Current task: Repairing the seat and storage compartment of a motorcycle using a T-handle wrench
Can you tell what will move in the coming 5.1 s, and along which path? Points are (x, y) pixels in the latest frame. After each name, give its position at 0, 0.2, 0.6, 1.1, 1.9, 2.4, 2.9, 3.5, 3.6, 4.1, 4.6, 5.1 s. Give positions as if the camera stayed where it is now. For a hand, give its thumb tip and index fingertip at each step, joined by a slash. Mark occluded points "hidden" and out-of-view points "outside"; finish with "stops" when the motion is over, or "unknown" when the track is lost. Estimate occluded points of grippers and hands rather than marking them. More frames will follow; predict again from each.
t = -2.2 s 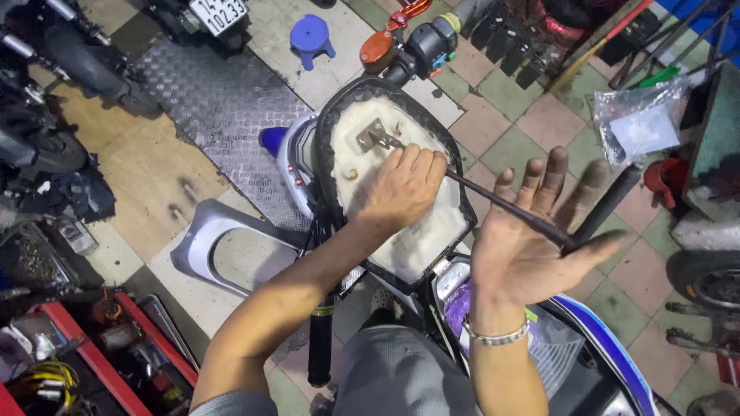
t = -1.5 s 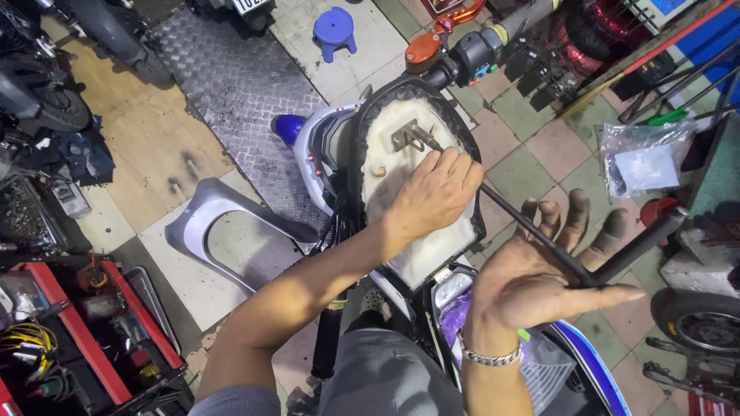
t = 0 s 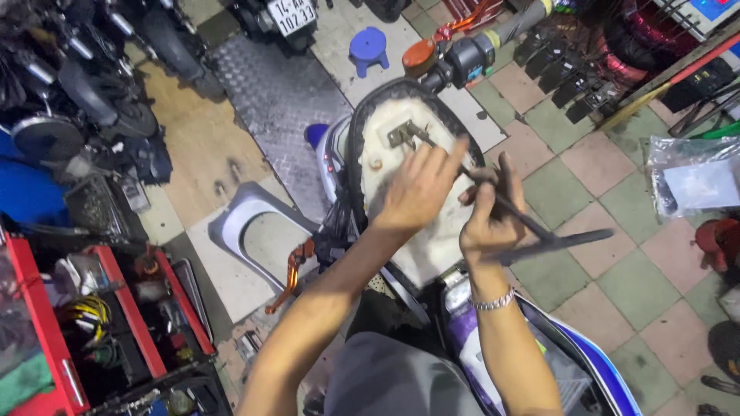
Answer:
black T-handle socket wrench: (509, 207) (487, 193) (503, 199) (507, 216) (511, 197) (568, 200) (554, 201) (569, 211) (564, 206) (549, 217) (485, 197) (441, 150)
metal seat latch bracket: (401, 135) (401, 135) (401, 135) (401, 135) (401, 135) (403, 136) (406, 134) (405, 167) (412, 167) (406, 134) (403, 125) (401, 127)
left hand: (459, 165)/(465, 148) (456, 166)/(455, 160) (365, 89)/(367, 75) (451, 167)/(461, 161) (406, 123)/(406, 123) (412, 129)/(416, 122) (400, 160)/(406, 137) (403, 151)/(408, 159) (404, 156)/(407, 159) (420, 150)/(419, 143) (417, 134)/(415, 134) (418, 135)/(406, 131)
right hand: (491, 183)/(507, 157) (485, 185)/(502, 167) (485, 180)/(506, 168) (473, 171)/(495, 162) (486, 170)/(480, 169) (556, 178)/(545, 182) (546, 184)/(537, 188) (563, 196)/(552, 199) (559, 190)/(549, 193) (533, 197)/(527, 198) (495, 182)/(470, 186) (420, 141)/(414, 137)

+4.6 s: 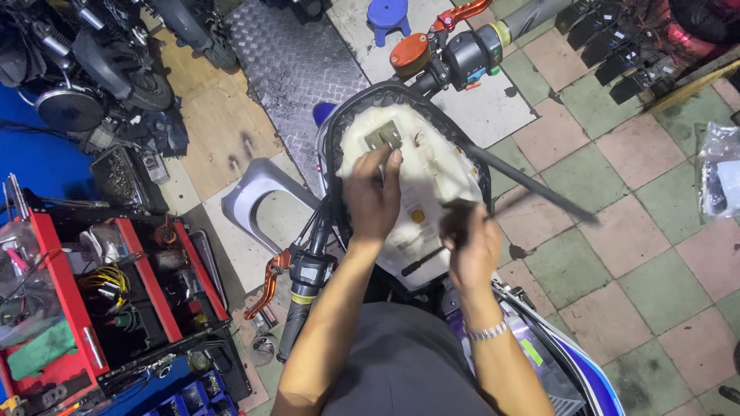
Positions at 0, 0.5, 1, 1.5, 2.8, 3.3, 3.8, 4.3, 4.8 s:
black T-handle socket wrench: (476, 222) (432, 164) (424, 167) (430, 165) outside outside outside outside outside
metal seat latch bracket: (384, 139) (385, 138) (387, 139) (387, 139) (502, 408) outside outside outside outside
left hand: (398, 151)/(399, 148) (400, 152)/(388, 145) (378, 157)/(371, 132) (380, 157)/(373, 133) outside/(503, 395) outside outside outside outside
right hand: (489, 205)/(461, 207) (408, 152)/(403, 146) (399, 160)/(401, 141) (400, 157)/(408, 144) outside outside outside outside outside

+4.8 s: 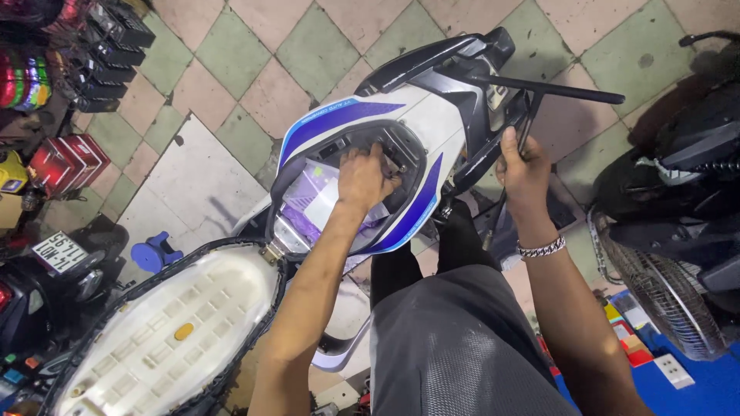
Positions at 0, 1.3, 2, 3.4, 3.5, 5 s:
black T-handle socket wrench: (526, 129) (527, 131) (494, 199) (469, 224) (469, 222) outside
metal seat latch bracket: (388, 169) (389, 159) (383, 161) (342, 178) (327, 190) (89, 415)
left hand: (390, 182)/(379, 156) (398, 175)/(376, 152) (393, 176)/(371, 150) (366, 189)/(338, 168) (345, 197)/(319, 182) outside
right hand: (511, 129)/(498, 149) (513, 131)/(505, 150) (488, 195)/(474, 201) (435, 218)/(441, 215) (439, 220)/(443, 216) outside

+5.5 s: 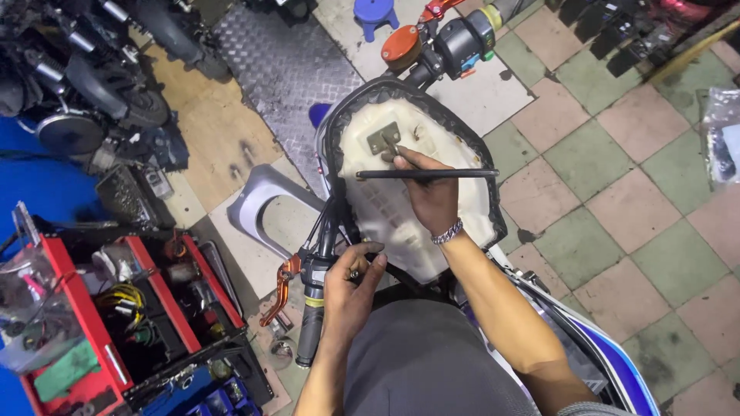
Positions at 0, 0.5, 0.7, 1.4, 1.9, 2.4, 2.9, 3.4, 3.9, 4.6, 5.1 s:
black T-handle socket wrench: (427, 179) (432, 183) (476, 212) (429, 219) (424, 214) stops
left hand: (384, 260)/(382, 248) (401, 268)/(393, 259) (405, 273)/(398, 269) (398, 278)/(406, 266) (411, 257)/(409, 215) (393, 250)/(400, 205) (386, 146)/(370, 124) (381, 140)/(367, 124) (377, 140)/(365, 122) (383, 142)/(367, 127) (384, 140)/(366, 128)
right hand: (390, 158)/(386, 149) (399, 165)/(400, 143) (444, 187)/(443, 176) (422, 228)/(430, 204) (412, 250)/(414, 234) (428, 229)/(430, 222) (426, 149)/(432, 136) (408, 134)/(417, 117) (410, 133)/(414, 121) (409, 139)/(411, 128) (394, 133)/(393, 125)

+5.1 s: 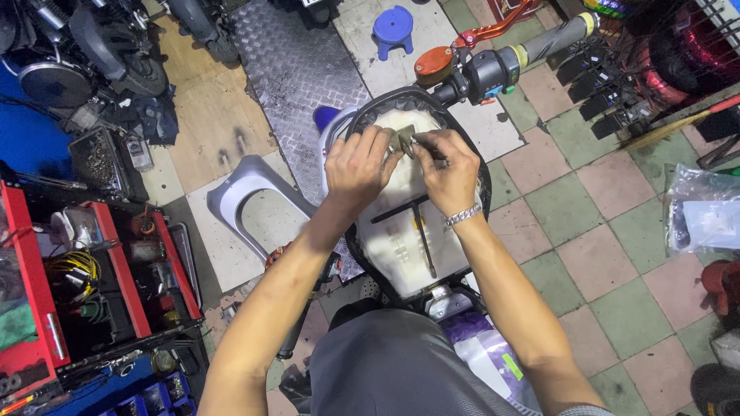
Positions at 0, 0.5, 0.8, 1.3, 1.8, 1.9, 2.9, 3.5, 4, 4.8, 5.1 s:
right hand: (414, 143)/(416, 135) (413, 144)/(413, 141) (416, 144)/(410, 143) (414, 147)/(412, 142) (414, 144)/(418, 145) (417, 148)/(416, 146) (418, 145)/(412, 142) (418, 146)/(409, 144) (409, 132)/(422, 150) (416, 173)/(421, 147) (417, 154)/(421, 141)

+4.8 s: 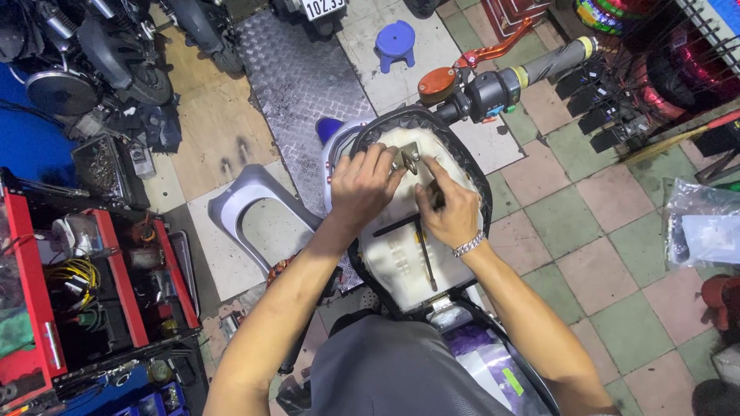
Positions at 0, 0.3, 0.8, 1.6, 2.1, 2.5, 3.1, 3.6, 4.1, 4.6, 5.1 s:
black T-handle socket wrench: (422, 243) (422, 243) (422, 243) (422, 243) (423, 243) (424, 238) (423, 238) (421, 237) (507, 261) (549, 284) (545, 280)
left hand: (408, 163)/(393, 148) (408, 162)/(393, 149) (403, 161)/(392, 150) (395, 230)/(386, 202) (396, 202)/(392, 197) (409, 172)/(402, 169) (405, 169)/(390, 172) (405, 169)/(404, 163) (410, 170)/(389, 172) (401, 169)/(395, 166) (394, 171)/(404, 163)
right hand: (418, 190)/(423, 164) (420, 171)/(424, 158) (414, 159)/(427, 165) (425, 198)/(432, 204) (418, 228)/(402, 229) (419, 238)/(408, 236) (427, 239)/(421, 236) (417, 242)/(421, 242) (514, 259)/(514, 266) (568, 296)/(574, 293) (551, 285)/(563, 286)

